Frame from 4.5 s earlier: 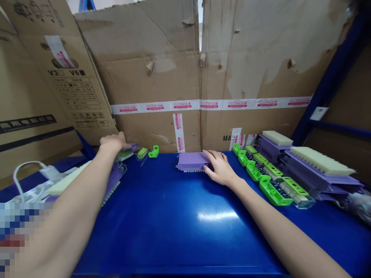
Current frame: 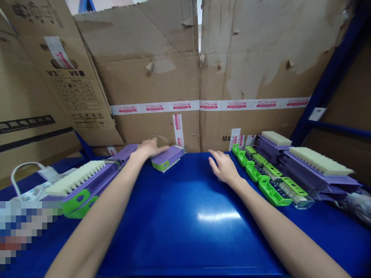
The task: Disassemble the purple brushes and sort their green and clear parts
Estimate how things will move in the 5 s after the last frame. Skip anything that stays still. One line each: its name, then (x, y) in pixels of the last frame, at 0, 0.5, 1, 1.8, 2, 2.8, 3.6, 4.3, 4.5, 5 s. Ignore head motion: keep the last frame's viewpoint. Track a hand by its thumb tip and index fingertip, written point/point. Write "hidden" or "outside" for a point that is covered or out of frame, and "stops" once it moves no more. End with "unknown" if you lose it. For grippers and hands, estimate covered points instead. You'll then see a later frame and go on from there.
purple brush with white bristles: (168, 158) (189, 160) (185, 165) (181, 162) (181, 160) (179, 161) (175, 161) stops
clear plastic cap: (181, 150) (203, 160) (201, 167) (211, 164) (216, 165) (204, 165) stops
small green and white brush insert: hidden (201, 159) (199, 166) (194, 160) stops
green U-shaped end cap: (161, 165) hidden hidden hidden hidden hidden (160, 159) (162, 157) stops
thin metal pry tool: hidden hidden hidden (219, 159) (223, 163) (219, 159) (214, 149) (208, 153) (208, 153) (202, 158)
left hand: (169, 148)/(157, 143) (190, 171)/(190, 151) (187, 173)/(188, 154) (187, 170)/(181, 152) (186, 169)/(181, 152) (186, 166)/(181, 154) (192, 162)/(186, 152) (194, 158)/(192, 152) stops
right hand: (210, 158)/(208, 151) (201, 172)/(201, 151) (204, 173)/(196, 154) (222, 159)/(225, 153) (225, 168)/(224, 160) (220, 162)/(223, 160) (218, 152)/(212, 146) (213, 154)/(208, 153) (213, 154)/(208, 156) (205, 161)/(205, 159)

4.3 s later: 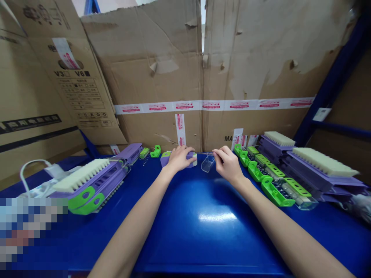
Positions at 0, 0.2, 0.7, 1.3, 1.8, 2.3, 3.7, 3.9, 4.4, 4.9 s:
clear plastic cap: (208, 163) (208, 163) (208, 163) (208, 163) (208, 163) (208, 163) (214, 169) (214, 167) (215, 170) (190, 182)
small green and white brush insert: (194, 158) (194, 158) (194, 158) (195, 158) (196, 158) (199, 150) (213, 164) (214, 164) (213, 168) (189, 179)
thin metal pry tool: (210, 153) (210, 153) (204, 157) (203, 159) (204, 158) (221, 156) (219, 162) (219, 163) (218, 161) (217, 161)
left hand: (196, 158)/(194, 152) (196, 157)/(195, 152) (195, 157)/(195, 152) (196, 158)/(195, 152) (198, 156)/(195, 152) (200, 153)/(199, 149) (214, 166)/(215, 164) (213, 165)/(214, 166) (215, 172)/(211, 167) (187, 186)/(187, 179)
right hand: (215, 154)/(210, 153) (215, 154)/(210, 155) (207, 160)/(207, 159) (206, 163)/(204, 157) (208, 161)/(207, 156) (224, 159)/(225, 156) (219, 163)/(221, 158) stops

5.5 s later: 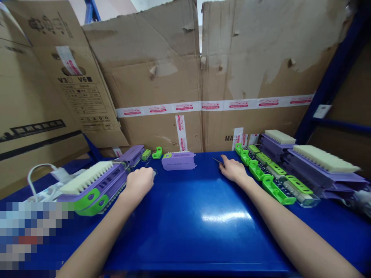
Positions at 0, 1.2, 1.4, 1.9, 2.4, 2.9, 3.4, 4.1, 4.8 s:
clear plastic cap: (154, 174) hidden hidden hidden hidden hidden hidden hidden (139, 166)
left hand: (149, 176)/(148, 178) (141, 172)/(140, 171) (141, 171)/(140, 171) (139, 172)/(138, 173) (140, 167)/(139, 167) (139, 169)/(140, 169) (139, 167)/(141, 167) (139, 166)/(140, 166) unknown

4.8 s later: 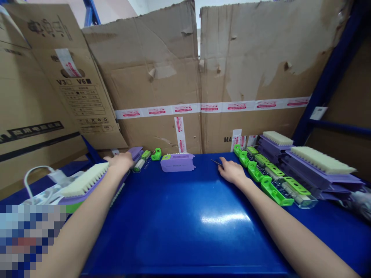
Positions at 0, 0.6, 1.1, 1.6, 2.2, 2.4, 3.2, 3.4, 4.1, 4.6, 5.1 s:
purple brush with white bristles: (177, 162) (179, 163) (192, 161) (199, 157) (196, 164) (198, 166) (200, 163) stops
green U-shaped end cap: (166, 157) (168, 157) (181, 157) (182, 163) (185, 170) (189, 174) (183, 165) (180, 160) (179, 164) (177, 167) (175, 164)
right hand: (220, 165)/(221, 160) (220, 165)/(221, 160) (220, 165)/(221, 159) (219, 159)/(221, 156) (207, 171)/(210, 153) (206, 175)/(210, 153) (207, 170)/(209, 151) (209, 168)/(210, 151) (207, 169)/(210, 150) stops

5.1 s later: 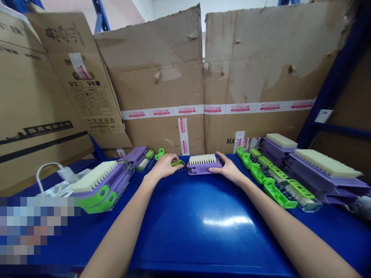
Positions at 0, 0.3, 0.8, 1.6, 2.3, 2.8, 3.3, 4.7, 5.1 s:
green U-shaped end cap: (178, 164) (178, 166) (178, 165) (173, 166) (167, 167) stops
small flat green clip: hidden hidden hidden (189, 155) (209, 161) stops
left hand: (182, 166)/(180, 163) (180, 170)/(180, 168) (180, 165)/(180, 167) (180, 156)/(180, 154) (196, 163)/(197, 160) (197, 165)/(199, 160) (200, 164)/(202, 161) (176, 149)/(175, 149) (152, 156)/(149, 149)
right hand: (209, 169)/(214, 152) (209, 170)/(214, 152) (208, 170)/(214, 152) (206, 174)/(212, 153) (209, 157)/(212, 147) (208, 156)/(209, 150) (211, 156)/(213, 147) (207, 163)/(209, 150) (207, 164)/(208, 152)

